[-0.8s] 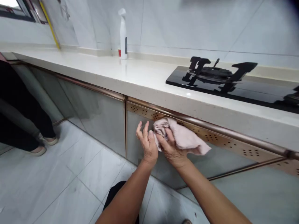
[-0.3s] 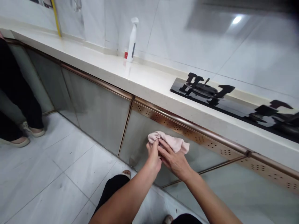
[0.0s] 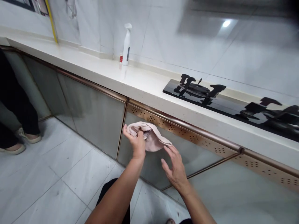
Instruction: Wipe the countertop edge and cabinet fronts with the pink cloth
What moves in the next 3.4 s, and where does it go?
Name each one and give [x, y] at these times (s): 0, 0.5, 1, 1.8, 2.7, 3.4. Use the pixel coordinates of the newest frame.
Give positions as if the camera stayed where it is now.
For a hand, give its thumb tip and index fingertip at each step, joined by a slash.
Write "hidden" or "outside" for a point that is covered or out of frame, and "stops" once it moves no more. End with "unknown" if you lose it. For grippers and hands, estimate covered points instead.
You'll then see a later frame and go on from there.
pink cloth: [149, 136] [175, 153] [193, 145] [172, 147] [169, 156] [238, 170]
left hand: [143, 130]/[129, 126] [173, 158]/[171, 145] [176, 144]/[178, 139] [159, 139]/[146, 131] [159, 157]/[152, 146] [223, 169]/[216, 151]
right hand: [164, 160]/[164, 147] [178, 160]/[182, 152] [217, 153]/[221, 145] [176, 154]/[179, 143] [172, 161]/[165, 155] [219, 167]/[238, 156]

